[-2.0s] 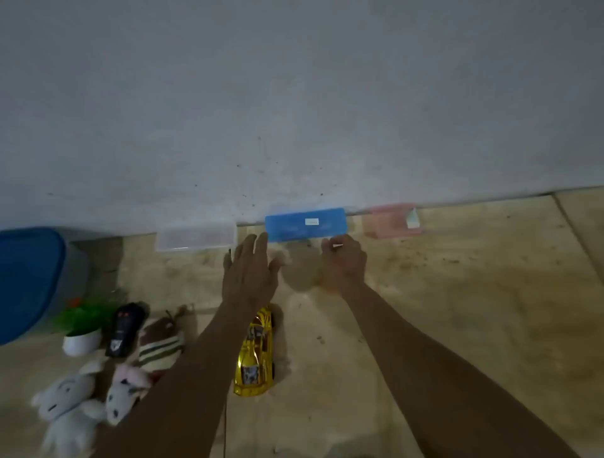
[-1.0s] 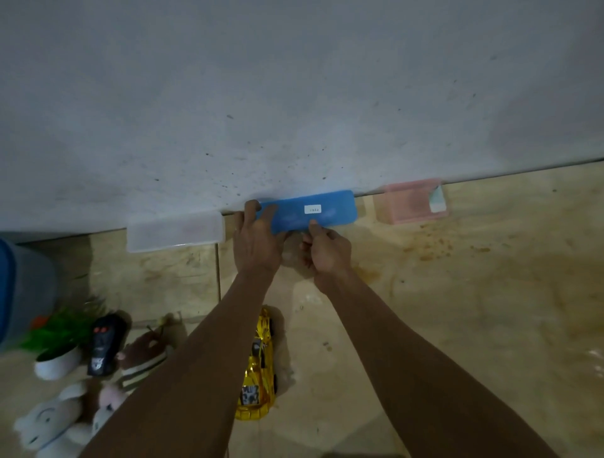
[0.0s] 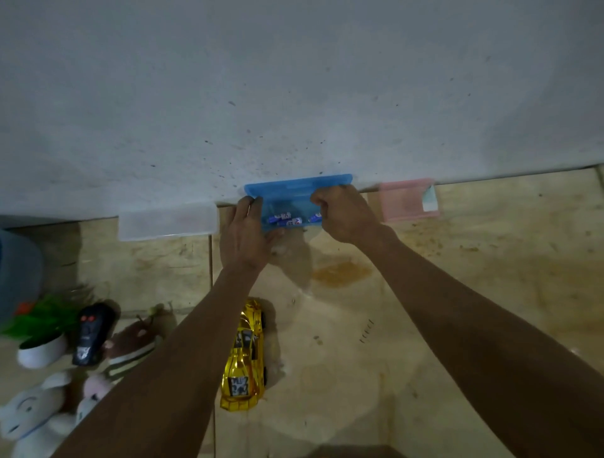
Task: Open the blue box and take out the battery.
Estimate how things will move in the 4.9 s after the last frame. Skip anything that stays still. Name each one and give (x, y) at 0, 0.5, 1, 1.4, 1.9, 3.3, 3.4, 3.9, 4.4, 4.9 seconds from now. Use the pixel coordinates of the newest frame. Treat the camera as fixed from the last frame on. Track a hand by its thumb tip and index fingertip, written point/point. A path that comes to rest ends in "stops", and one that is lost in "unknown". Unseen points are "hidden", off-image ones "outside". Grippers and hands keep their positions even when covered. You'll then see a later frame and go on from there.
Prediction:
bunch of blue AA batteries: (292, 220) (278, 220) (272, 216) (287, 228) (305, 241) (318, 253) stops
left hand: (280, 230)/(258, 197) (281, 232)/(258, 199) (268, 233)/(256, 201) (268, 234)/(257, 200) (273, 233)/(257, 201) (282, 234)/(253, 210) (283, 233)/(251, 207) (275, 230)/(266, 217) (270, 240)/(263, 210) (140, 269)/(135, 249)
right hand: (328, 210)/(314, 202) (301, 216)/(306, 214) (279, 213)/(287, 218) (276, 209)/(291, 213) (306, 240)/(323, 248) (333, 216)/(357, 187) (327, 214)/(343, 180) (331, 223)/(335, 213) (323, 231)/(327, 206) (185, 257)/(189, 247)

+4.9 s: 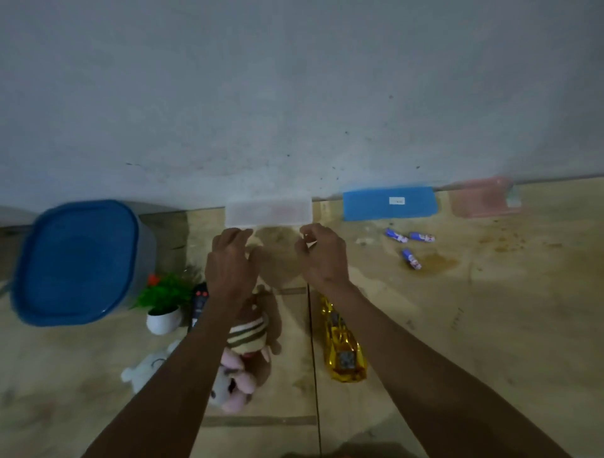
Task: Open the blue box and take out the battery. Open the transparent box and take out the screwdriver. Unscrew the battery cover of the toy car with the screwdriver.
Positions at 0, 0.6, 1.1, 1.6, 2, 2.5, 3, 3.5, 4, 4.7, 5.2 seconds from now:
transparent plastic box: (269, 212) (271, 212) (274, 221) (259, 223) (267, 215) (268, 214) (272, 219) stops
gold toy car: (343, 343) (343, 343) (343, 343) (343, 343) (343, 343) (343, 343) (343, 343) (343, 343) (339, 311) (423, 405) outside
red and clear screwdriver: hidden hidden hidden (251, 226) (251, 226) (254, 234) (304, 214) (439, 255) (488, 294) (568, 396) outside
left hand: (255, 251)/(249, 233) (245, 237)/(239, 211) (246, 244)/(243, 219) (241, 231)/(221, 209) (249, 237)/(232, 209) (248, 241)/(234, 213) (250, 241)/(236, 214) (377, 295)/(353, 259) (389, 333)/(366, 298) (447, 417)/(429, 354) outside
right hand: (298, 240)/(299, 232) (269, 219)/(261, 230) (270, 227)/(266, 238) (272, 207)/(267, 206) (262, 221)/(260, 217) (267, 231)/(263, 227) (311, 198)/(319, 178) (439, 238)/(438, 232) (480, 267)/(475, 261) (560, 335)/(540, 310) outside

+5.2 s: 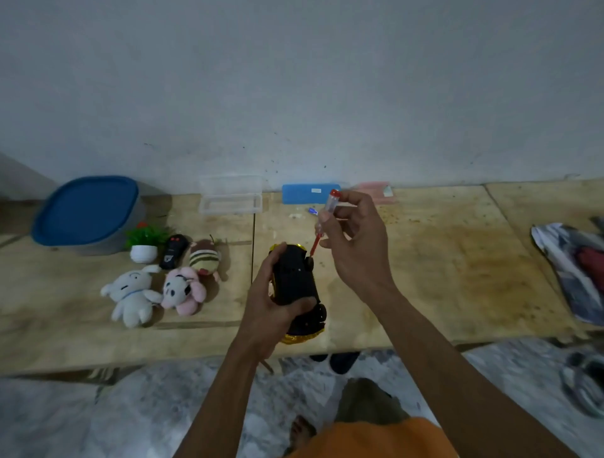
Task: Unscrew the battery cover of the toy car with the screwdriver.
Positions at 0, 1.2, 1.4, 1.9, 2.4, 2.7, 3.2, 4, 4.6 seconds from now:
gold toy car: (296, 292) (335, 269) (335, 269) (339, 271) (341, 274) (344, 275) (343, 277) (336, 280) (329, 279)
red and clear screwdriver: (323, 224) (379, 205) (381, 206) (381, 209) (377, 209) (382, 209) (381, 209) (382, 178) (346, 247)
black battery cover: (296, 285) (361, 266) (360, 265) (367, 270) (371, 276) (376, 278) (377, 283) (362, 283) (345, 280)
left hand: (315, 302)/(292, 246) (352, 287)/(330, 223) (352, 286)/(328, 223) (358, 288)/(335, 224) (359, 291)/(337, 227) (362, 293)/(338, 228) (362, 295)/(337, 230) (354, 302)/(330, 230) (347, 301)/(323, 231)
right hand: (326, 211)/(334, 197) (379, 194)/(398, 162) (381, 195)/(401, 162) (380, 199)/(400, 164) (367, 201)/(386, 163) (368, 202)/(389, 163) (370, 202)/(388, 161) (368, 180)/(371, 142) (329, 249)/(316, 248)

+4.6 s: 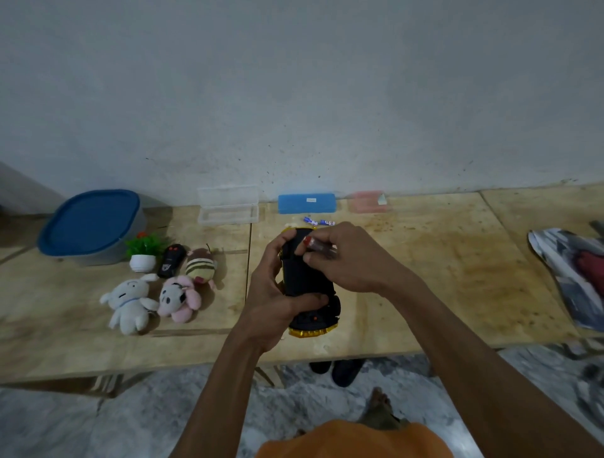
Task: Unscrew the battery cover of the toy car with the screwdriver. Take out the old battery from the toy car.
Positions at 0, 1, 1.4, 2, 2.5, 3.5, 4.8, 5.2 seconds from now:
gold toy car: (309, 280) (287, 263) (268, 251) (262, 243) (272, 234) (280, 236) (272, 219) (286, 219)
red and clear screwdriver: (323, 248) (311, 224) (328, 215) (306, 253) (327, 254) (318, 258) stops
black battery cover: (306, 275) (286, 258) (309, 239) (296, 274) stops
bunch of blue AA batteries: hidden hidden (267, 248) (261, 240) (271, 231) (279, 233) (272, 217) (285, 216)
left hand: (326, 302)/(303, 235) (301, 279)/(282, 227) (280, 263)/(260, 225) (275, 255)/(255, 220) (286, 248)/(266, 211) (289, 251)/(274, 210) (286, 238)/(268, 189) (302, 237)/(285, 193)
right hand: (308, 252)/(297, 251) (292, 241)/(292, 240) (316, 229)/(317, 228) (302, 262)/(300, 261) (329, 258)/(326, 256) (316, 231)/(317, 231) (290, 210)/(283, 204) (285, 203)/(287, 196)

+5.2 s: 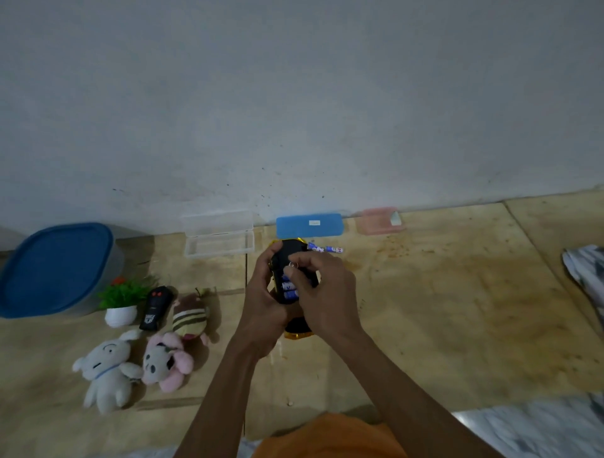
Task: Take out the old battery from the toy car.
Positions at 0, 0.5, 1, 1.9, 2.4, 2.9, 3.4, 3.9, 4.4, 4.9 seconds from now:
gold toy car: (292, 284) (288, 291) (281, 291) (266, 296) (254, 305) (244, 317) (249, 333) (273, 324) (266, 325) (257, 322)
bunch of blue AA batteries: (290, 284) (281, 295) (275, 298) (265, 304) (250, 319) (249, 328) (302, 321) (334, 321) (331, 326) (398, 298)
left hand: (313, 310)/(288, 247) (306, 321)/(281, 251) (299, 324)/(276, 254) (280, 327)/(254, 258) (271, 341)/(239, 267) (259, 354)/(231, 282) (260, 365)/(235, 297) (283, 352)/(266, 294) (277, 357)/(257, 296) (318, 284)/(300, 259)
right hand: (289, 267)/(291, 256) (279, 282)/(277, 281) (265, 287)/(266, 285) (289, 264)/(283, 281) (271, 305)/(265, 323) (250, 320)/(253, 316) (299, 297)/(289, 300) (328, 295)/(320, 302) (323, 296)/(316, 304) (390, 263)/(384, 274)

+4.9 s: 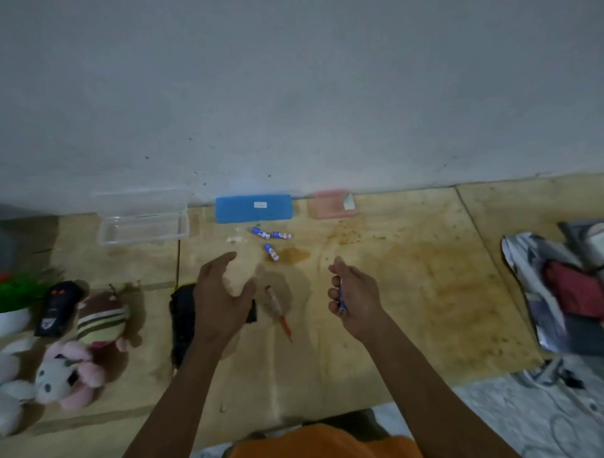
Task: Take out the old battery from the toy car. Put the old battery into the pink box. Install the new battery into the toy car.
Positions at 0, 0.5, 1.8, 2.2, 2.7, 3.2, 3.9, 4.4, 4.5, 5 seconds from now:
bunch of blue AA batteries: (341, 297) hidden (351, 202) (345, 203) (337, 206) stops
left hand: (253, 283)/(233, 254) (328, 228)/(315, 210) (345, 216)/(320, 192) (327, 214)/(320, 196) (330, 212)/(317, 196) (330, 213)/(321, 204) (320, 219)/(322, 201) (279, 269)/(274, 243) (249, 294)/(237, 268) (219, 331)/(170, 296)
right hand: (334, 259)/(327, 271) (346, 218)/(341, 221) (346, 191)/(339, 190) (328, 211)/(325, 201) (358, 196)/(362, 186) (347, 214)/(342, 201) (345, 218)/(338, 200) (315, 267)/(307, 254) (302, 279)/(296, 263) (260, 250)/(261, 233)

